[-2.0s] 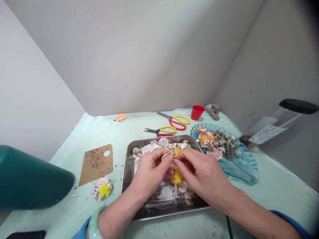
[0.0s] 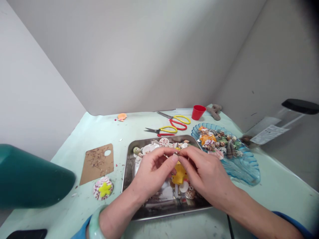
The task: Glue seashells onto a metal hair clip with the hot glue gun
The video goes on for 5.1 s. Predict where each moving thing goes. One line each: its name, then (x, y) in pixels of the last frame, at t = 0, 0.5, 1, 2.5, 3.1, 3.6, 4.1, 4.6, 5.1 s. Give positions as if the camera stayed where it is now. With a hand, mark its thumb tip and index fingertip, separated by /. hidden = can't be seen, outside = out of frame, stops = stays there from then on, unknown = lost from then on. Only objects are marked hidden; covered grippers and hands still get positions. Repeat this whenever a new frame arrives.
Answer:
left hand: (179, 157)/(180, 155) (182, 159)/(177, 155) (184, 166)/(174, 157) (176, 164)/(173, 160) (175, 161)/(175, 160) (177, 159)/(173, 158) (177, 160)/(175, 159) (175, 159)/(174, 160) (171, 163)/(174, 163)
right hand: (182, 158)/(181, 163) (182, 158)/(180, 162) (182, 155)/(183, 166) (179, 159)/(184, 167) (178, 157)/(178, 161) (178, 157)/(178, 159) (178, 158)/(180, 162) (181, 156)/(180, 155) (183, 159)/(180, 163)

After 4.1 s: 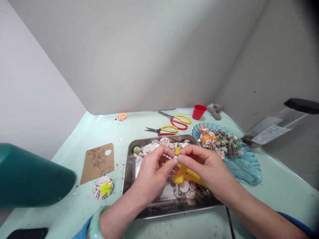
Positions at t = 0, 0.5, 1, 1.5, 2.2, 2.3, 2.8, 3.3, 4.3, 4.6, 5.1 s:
white seashell on a hair clip: (175, 157) (176, 158) (176, 160) (176, 160) (176, 155) (176, 155) (174, 152) (183, 157) (219, 155) (220, 155) (214, 152)
left hand: (178, 159)/(176, 159) (176, 159)/(175, 160) (172, 162)/(175, 163) (172, 162)/(175, 162) (177, 158)/(173, 154) (177, 158)/(173, 156) (177, 154)/(172, 154) (181, 159)/(178, 160) stops
right hand: (179, 157)/(181, 162) (183, 156)/(181, 155) (184, 159)/(181, 163) (183, 159)/(181, 162) (182, 157)/(184, 160) (183, 155)/(183, 157) (183, 154)/(182, 156) (194, 160)/(193, 163) (225, 158)/(228, 159) (225, 160)/(229, 161) (219, 156)/(223, 159)

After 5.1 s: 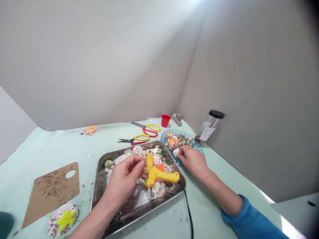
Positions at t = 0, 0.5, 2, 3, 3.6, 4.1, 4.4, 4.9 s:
yellow hot glue gun: (156, 173) (156, 173) (153, 169) (163, 163) (157, 175) (155, 177) stops
metal hair clip: hidden hidden hidden hidden (120, 166) (144, 166) (143, 163) (142, 163)
left hand: (146, 161)/(146, 164) (146, 162)/(147, 164) (128, 161)/(123, 171) (118, 181)/(120, 185) (120, 168)/(122, 162) (145, 166)/(143, 165) (144, 165)/(145, 168) (142, 163)/(142, 164)
right hand: (180, 155)/(182, 157) (179, 155)/(183, 157) (162, 175)/(159, 165) (165, 171)/(161, 161) (164, 181)/(161, 171) (156, 162)/(151, 158) (148, 161)/(146, 164) (149, 161)/(149, 165)

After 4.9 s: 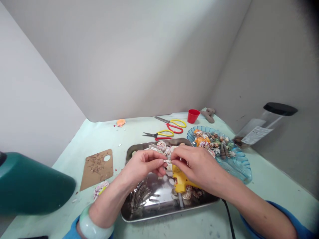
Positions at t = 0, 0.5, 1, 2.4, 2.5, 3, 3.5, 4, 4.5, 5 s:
yellow hot glue gun: (181, 179) (181, 179) (181, 177) (185, 168) (184, 169) (183, 173) (182, 175) (181, 175) (180, 177) (179, 178)
metal hair clip: (167, 161) (168, 161) (155, 154) stops
left hand: (167, 161)/(167, 161) (167, 164)/(167, 161) (156, 157)/(153, 158) (158, 153)/(154, 156) stops
right hand: (175, 160)/(175, 164) (174, 161)/(174, 166) (192, 179)/(194, 175) (179, 178)/(180, 179) (178, 179)/(179, 181) (183, 183)/(180, 184) (181, 183)/(177, 182) (182, 181)/(175, 179) (184, 184)/(172, 175) (188, 186)/(172, 171)

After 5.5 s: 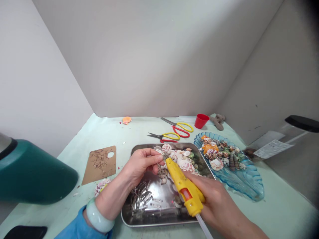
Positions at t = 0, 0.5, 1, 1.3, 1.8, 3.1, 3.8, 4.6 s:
yellow hot glue gun: (185, 186) (184, 187) (184, 189) (183, 185) (182, 188) (181, 188) (181, 189) (193, 180)
right hand: (194, 195)/(179, 174) (192, 195)/(178, 175) (192, 195)/(177, 177) (194, 192)/(179, 173) (191, 192)/(179, 174) (195, 193)/(180, 174) (196, 193)/(180, 175) (188, 188)/(187, 193)

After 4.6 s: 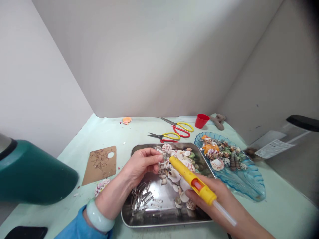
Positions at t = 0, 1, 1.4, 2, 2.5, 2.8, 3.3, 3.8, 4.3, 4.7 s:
yellow hot glue gun: (193, 181) (192, 181) (192, 182) (193, 182) (193, 181) (192, 182) (191, 183) (187, 186) (182, 189) (182, 191)
right hand: (189, 188)/(188, 193) (188, 189)/(188, 194) (188, 191)/(185, 193) (188, 190)/(187, 193) (188, 191)/(188, 194) (189, 191)/(186, 192) (188, 191)/(183, 189) (192, 195)/(181, 180) (198, 194)/(182, 176) (197, 195)/(182, 176)

